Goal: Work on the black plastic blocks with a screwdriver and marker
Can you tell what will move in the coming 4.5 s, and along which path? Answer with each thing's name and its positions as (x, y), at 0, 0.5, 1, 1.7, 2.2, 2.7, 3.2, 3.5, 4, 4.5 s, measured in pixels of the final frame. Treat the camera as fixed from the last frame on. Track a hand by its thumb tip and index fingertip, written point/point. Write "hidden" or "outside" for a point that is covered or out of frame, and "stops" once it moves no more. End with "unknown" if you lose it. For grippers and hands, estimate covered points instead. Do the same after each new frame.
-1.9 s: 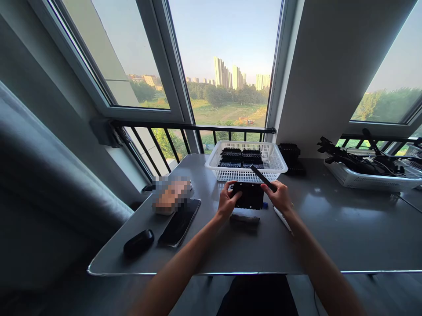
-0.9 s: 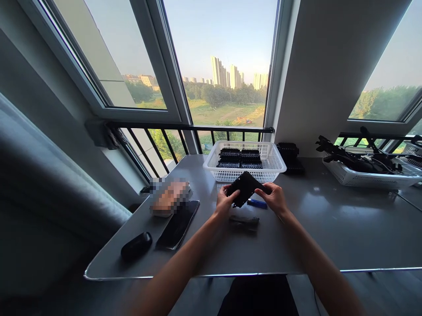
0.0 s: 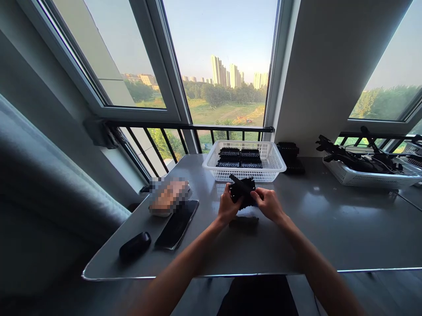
metal file with yellow-black handle: (257, 194) (267, 192) (265, 193) (264, 193) (266, 192) (262, 192) (268, 187) (270, 188) (265, 194) (266, 193)
left hand: (244, 197)/(236, 189) (244, 195)/(235, 188) (244, 196)/(235, 189) (243, 195)/(235, 189) (242, 195)/(234, 188) (238, 189)/(223, 181) (242, 192)/(236, 184) stops
right hand: (252, 192)/(254, 202) (260, 186)/(260, 193) (258, 188)/(258, 196) (257, 189)/(257, 196) (259, 187)/(259, 194) (250, 196)/(255, 195) (260, 185)/(260, 189) (264, 182)/(265, 193) (255, 190)/(263, 195) (257, 188)/(265, 194)

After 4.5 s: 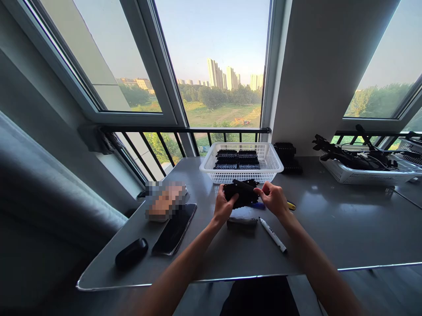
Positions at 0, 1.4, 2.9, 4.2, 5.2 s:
right hand: (254, 189)/(263, 195) (258, 186)/(267, 194) (254, 191)/(255, 190) (261, 182)/(259, 191) (250, 192)/(252, 199)

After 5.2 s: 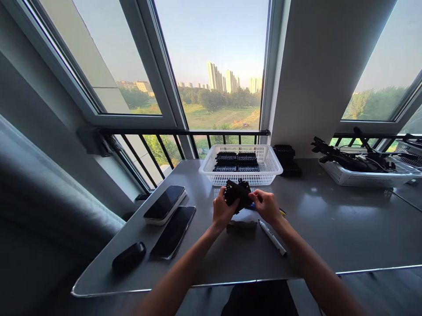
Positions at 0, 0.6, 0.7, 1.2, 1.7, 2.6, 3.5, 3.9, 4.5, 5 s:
black plastic block: (238, 195) (239, 195) (237, 196) (239, 196) (236, 192) (242, 190) (242, 189) (241, 184) (240, 187) (236, 189)
metal file with yellow-black handle: (256, 198) (260, 195) (253, 200) (254, 200) (263, 190) (259, 202) (266, 190) (263, 199) stops
left hand: (240, 199)/(232, 194) (239, 199)/(232, 193) (240, 199)/(233, 194) (241, 199)/(234, 194) (237, 192)/(230, 186) (232, 191)/(232, 194) (237, 194)/(234, 188) (233, 196)/(229, 189) (234, 190)/(228, 189) (233, 190)/(227, 187)
right hand: (250, 195)/(251, 201) (252, 193)/(254, 200) (249, 196)/(252, 203) (249, 196)/(253, 204) (250, 196)/(253, 190) (255, 198)/(251, 194) (256, 189)/(261, 190) (252, 194)/(262, 205) (250, 196)/(260, 204) (254, 192)/(264, 202)

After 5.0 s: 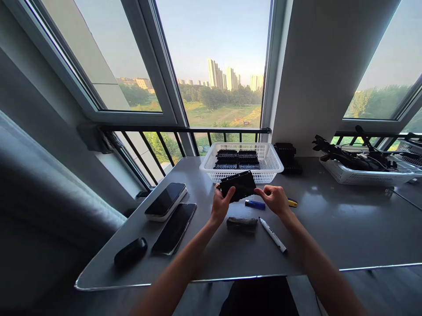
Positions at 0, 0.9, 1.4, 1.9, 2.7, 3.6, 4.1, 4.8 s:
black plastic block: (237, 186) (236, 186) (235, 186) (247, 192) (250, 192) (240, 199) (233, 195) (233, 195)
metal file with yellow-black handle: (265, 195) (273, 192) (275, 192) (266, 189) (260, 193) (258, 196) (260, 198) (266, 196)
left hand: (234, 187)/(228, 185) (232, 187)/(226, 183) (231, 186)/(226, 183) (241, 192)/(237, 190) (254, 205)/(255, 195) (243, 199)/(224, 187) (237, 196)/(221, 188) (234, 195)/(218, 189)
right hand: (256, 190)/(265, 199) (262, 188)/(271, 197) (264, 187)/(274, 196) (255, 191)/(261, 194) (253, 192)/(249, 185) (251, 198)/(246, 196) (251, 195)/(260, 201) (254, 196)/(262, 200)

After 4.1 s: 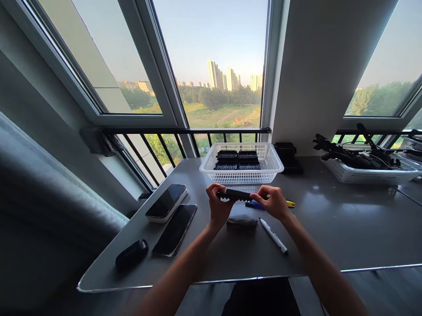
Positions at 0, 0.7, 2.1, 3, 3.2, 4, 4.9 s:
black plastic block: (233, 196) (232, 196) (234, 196) (244, 206) (245, 205) (247, 188) (237, 191)
metal file with yellow-black handle: (260, 198) (265, 197) (267, 191) (258, 198) (259, 197) (273, 192) (271, 192)
left hand: (237, 197)/(220, 189) (234, 196)/(218, 190) (236, 196)/(219, 189) (245, 204)/(239, 200) (243, 203)/(236, 199) (244, 197)/(228, 176) (234, 194)/(231, 188)
right hand: (250, 196)/(259, 201) (253, 197)/(262, 201) (257, 192)/(263, 195) (244, 206)/(254, 202) (246, 202)/(255, 200) (260, 188)/(263, 181) (261, 187)/(272, 200)

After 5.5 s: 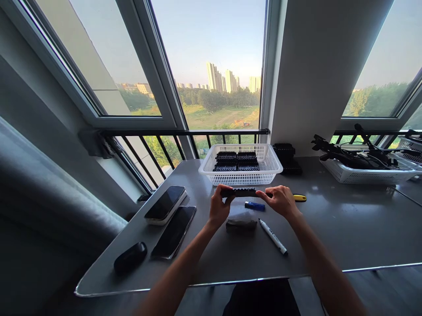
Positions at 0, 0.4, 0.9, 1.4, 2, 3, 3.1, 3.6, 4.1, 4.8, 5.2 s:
black plastic block: (237, 192) (238, 192) (237, 191) (236, 192) (230, 186) (226, 184) (227, 185) (237, 196) (238, 195) (227, 192) (225, 191)
metal file with yellow-black handle: (272, 196) (273, 196) (272, 195) (273, 195) (278, 188) (275, 201) stops
folded gray cloth: (241, 223) (241, 223) (241, 223) (241, 223) (241, 223) (241, 223) (241, 223) (241, 223) (241, 223) (238, 225) (254, 200)
left hand: (234, 195)/(231, 191) (233, 196)/(230, 191) (231, 195)/(228, 189) (231, 195)/(228, 189) (227, 191)/(220, 186) (223, 188)/(216, 185) (224, 189)/(218, 185) (231, 199)/(228, 195) (227, 186)/(241, 186) (215, 183)/(229, 182) (212, 184)/(226, 182)
right hand: (257, 193)/(267, 203) (257, 192)/(268, 203) (259, 192)/(271, 203) (260, 191)/(274, 202) (269, 181)/(274, 192) (264, 200)/(262, 197) (264, 199)/(262, 196) (256, 191)/(250, 197) (251, 202)/(248, 196) (240, 232)/(237, 220) (253, 200)/(248, 196)

